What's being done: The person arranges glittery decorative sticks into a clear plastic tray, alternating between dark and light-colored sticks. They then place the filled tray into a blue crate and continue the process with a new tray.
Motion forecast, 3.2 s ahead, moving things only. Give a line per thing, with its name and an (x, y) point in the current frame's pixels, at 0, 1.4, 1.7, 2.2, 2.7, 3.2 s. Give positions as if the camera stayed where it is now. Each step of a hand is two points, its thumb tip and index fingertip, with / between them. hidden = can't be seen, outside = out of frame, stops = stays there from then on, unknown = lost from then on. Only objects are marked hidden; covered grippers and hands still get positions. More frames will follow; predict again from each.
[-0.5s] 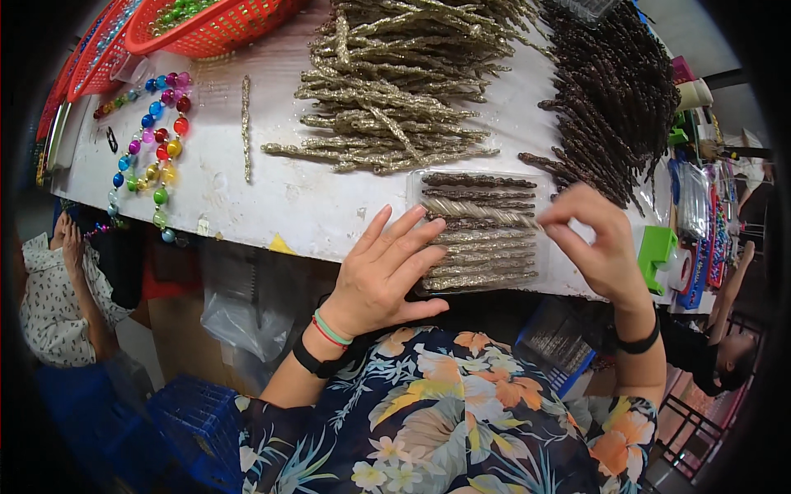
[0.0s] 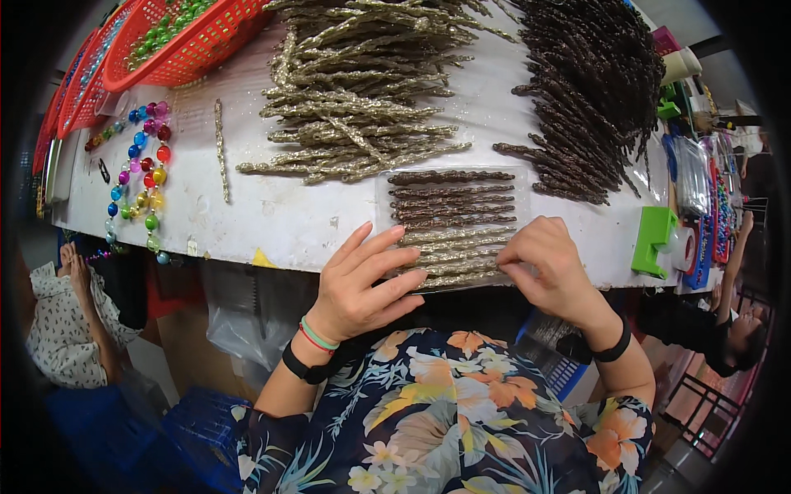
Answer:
clear plastic bag: hidden (646, 161) (634, 163) (699, 167) (605, 192) (473, 91)
left hand: (416, 297)/(417, 276) (412, 294)/(424, 274) (415, 295)/(423, 270) (418, 300)/(425, 270) (470, 281)/(488, 240) (488, 246)/(498, 167)
right hand: (507, 266)/(504, 262) (658, 196)/(659, 196) (655, 198)/(656, 185) (726, 186)/(727, 182) (695, 216)/(687, 190) (565, 210)/(549, 163)

